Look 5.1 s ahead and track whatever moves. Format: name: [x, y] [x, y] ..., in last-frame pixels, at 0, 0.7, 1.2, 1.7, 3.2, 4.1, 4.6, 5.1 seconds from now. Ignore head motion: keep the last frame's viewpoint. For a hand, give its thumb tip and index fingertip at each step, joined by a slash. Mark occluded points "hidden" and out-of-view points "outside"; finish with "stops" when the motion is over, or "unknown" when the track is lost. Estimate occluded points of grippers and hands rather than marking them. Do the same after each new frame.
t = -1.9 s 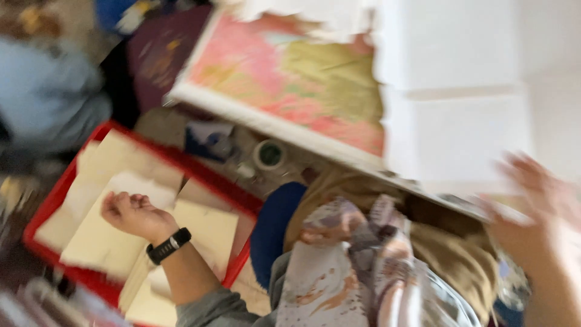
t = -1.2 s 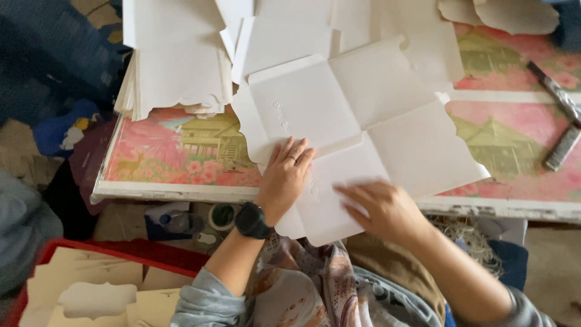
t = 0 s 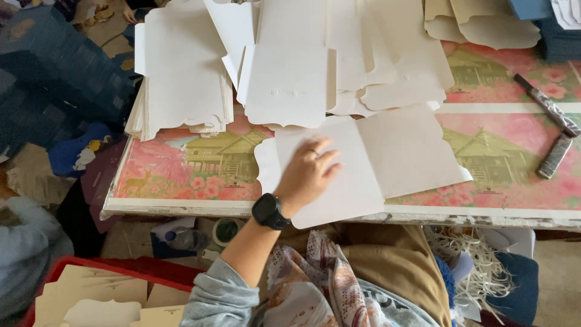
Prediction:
cream die-cut envelope: hidden [370, 274] [354, 274] [398, 226] [400, 236] [439, 272] [429, 268] [399, 260]
left hand: [341, 166]/[340, 151] [340, 263]/[345, 246] [338, 250]/[346, 247] [360, 226]/[366, 218] [352, 209]/[354, 202] [370, 257]/[366, 252] [368, 243]/[351, 253] [371, 243]/[376, 236]
right hand: [527, 237]/[522, 225] [379, 261]/[369, 243] unknown

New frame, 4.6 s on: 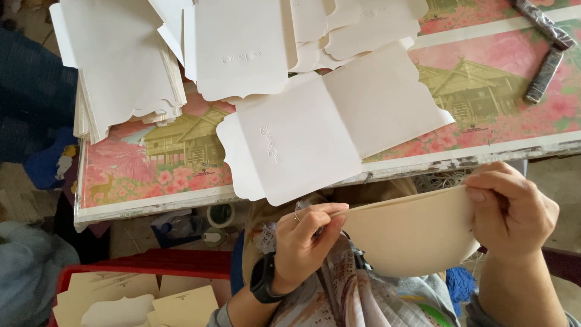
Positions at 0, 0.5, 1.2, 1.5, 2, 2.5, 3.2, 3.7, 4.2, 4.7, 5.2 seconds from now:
cream die-cut envelope: [409, 232] [377, 229] [357, 220] [345, 219] [362, 230] [343, 216] [347, 212] [352, 234] [347, 217] [342, 200] [337, 184]
cream die-cut envelope: [336, 123] [336, 123] [336, 123] [336, 123] [336, 123] [336, 123] [336, 123] [344, 137] [363, 175] [362, 210] [384, 210]
left hand: [341, 217]/[325, 231] [344, 217]/[350, 207] [378, 215]/[348, 179] [338, 213]/[341, 182] [325, 216]/[320, 204] [300, 222]/[299, 213] [292, 213]/[298, 207] [317, 239]/[316, 227] [246, 183]/[263, 166] [305, 198]/[314, 187] [315, 206]/[321, 190]
right hand: [479, 182]/[478, 181] [406, 211]/[405, 194] [385, 187]/[361, 184] [385, 194]/[365, 179] [359, 198]/[356, 182] [410, 204]/[387, 207] [404, 172]/[411, 146] [332, 203]/[315, 171] [382, 262]/[365, 243] [390, 200]/[381, 180] [400, 181]/[385, 179]

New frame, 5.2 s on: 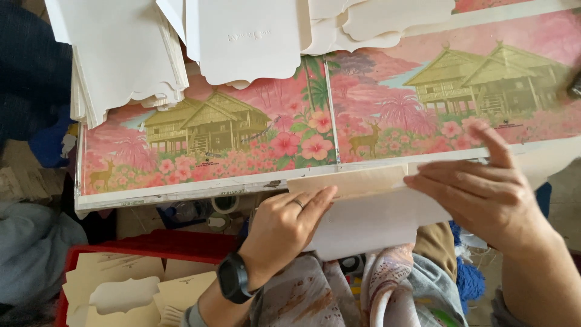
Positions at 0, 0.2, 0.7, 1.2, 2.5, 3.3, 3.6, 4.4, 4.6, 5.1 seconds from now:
cream die-cut envelope: [399, 209] [423, 182] [429, 186] [453, 191] [465, 233] [436, 249] [390, 199] [362, 222] [348, 220] [367, 231]
left hand: [326, 204]/[333, 189] [340, 197]/[339, 182] [349, 205]/[348, 192] [344, 207]/[344, 196] [367, 233]/[349, 235] [392, 237]/[394, 218] [303, 180]/[302, 175] [347, 204]/[352, 171] [330, 201]/[336, 173] [316, 222]/[318, 214]
right hand: [424, 183]/[407, 181] [446, 166]/[438, 163] [427, 171]/[441, 167] outside [514, 174]/[518, 171] [479, 241]/[471, 223] [483, 168]/[490, 139] [405, 188]/[407, 144] [383, 199]/[363, 177] [364, 202]/[366, 190]

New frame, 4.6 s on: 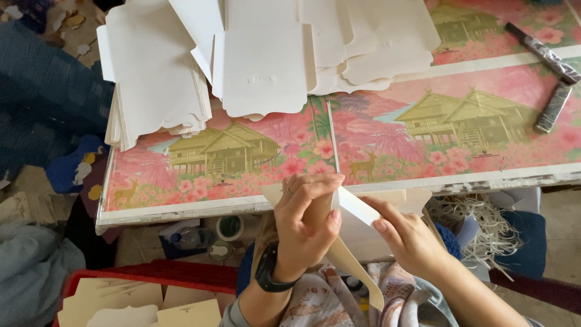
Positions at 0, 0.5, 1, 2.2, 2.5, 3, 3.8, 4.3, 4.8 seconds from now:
cream die-cut envelope: [350, 232] [366, 243] [359, 230] [364, 229] [362, 233] [362, 233] [362, 233] [391, 236] [370, 236]
cream die-cut envelope: [265, 55] [265, 55] [265, 55] [265, 55] [265, 55] [260, 7] [250, 25] outside [467, 74]
cream die-cut envelope: [200, 27] [200, 27] [200, 27] [200, 27] [200, 27] [200, 27] [208, 56] [220, 100] [220, 100]
cream die-cut envelope: [390, 38] [390, 38] [390, 38] [390, 38] [390, 38] outside [405, 108] stops
left hand: [334, 210]/[339, 186] [321, 237]/[323, 229] [305, 234]/[305, 231] [305, 217]/[312, 215] [255, 143]/[266, 115] [264, 101]/[277, 81] [255, 144]/[269, 138] [349, 260]/[372, 216] [350, 199]/[355, 194]
right hand: [380, 218]/[362, 200] [363, 220]/[364, 208] [409, 229]/[402, 218] [453, 135]/[457, 128] [398, 110]/[386, 80] [383, 77]/[375, 68] [363, 110]/[346, 84] outside/[493, 6] [446, 266]/[442, 221]

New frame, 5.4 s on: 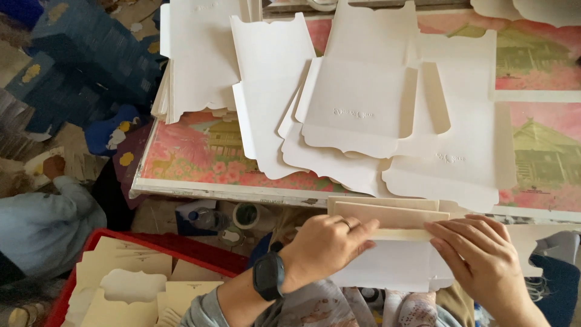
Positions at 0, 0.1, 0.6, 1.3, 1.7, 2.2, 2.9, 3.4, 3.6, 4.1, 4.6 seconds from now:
cream die-cut envelope: [418, 254] [415, 254] [454, 241] [467, 247] [441, 249] [463, 276] [509, 279] [486, 284] [426, 250] [436, 255] [410, 251]
left hand: [373, 244]/[375, 222] [366, 242]/[367, 224] [385, 226]/[390, 208] [391, 233]/[393, 220] [358, 208]/[392, 199] [379, 221]/[405, 219] [402, 252]/[384, 261] [424, 257]/[416, 224] [377, 230]/[384, 222] [477, 276]/[446, 202] [401, 229]/[415, 204]
right hand: [437, 237]/[430, 226] [437, 242]/[432, 226] [503, 211]/[481, 214] [573, 264]/[569, 235] [470, 293]/[461, 268] [481, 223]/[487, 203] [563, 237]/[565, 231] [531, 273]/[515, 255] [484, 246]/[484, 230] [457, 216]/[449, 211] [440, 240]/[447, 203]

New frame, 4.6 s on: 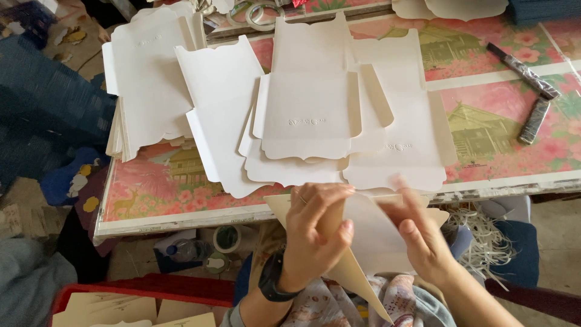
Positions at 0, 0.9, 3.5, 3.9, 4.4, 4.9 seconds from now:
cream die-cut envelope: [363, 241] [372, 234] [335, 225] stops
cream die-cut envelope: [309, 91] [309, 91] [457, 206] [394, 222] [390, 246] [383, 261]
left hand: [347, 223]/[355, 197] [319, 242]/[323, 233] [362, 258]/[346, 234] [343, 233]/[352, 211] [323, 232]/[348, 217] [331, 246]/[343, 235]
right hand: [394, 225]/[395, 190] [439, 225]/[402, 207] [488, 294]/[466, 255] [385, 294]/[369, 279] [413, 244]/[402, 227] [420, 244]/[405, 227]

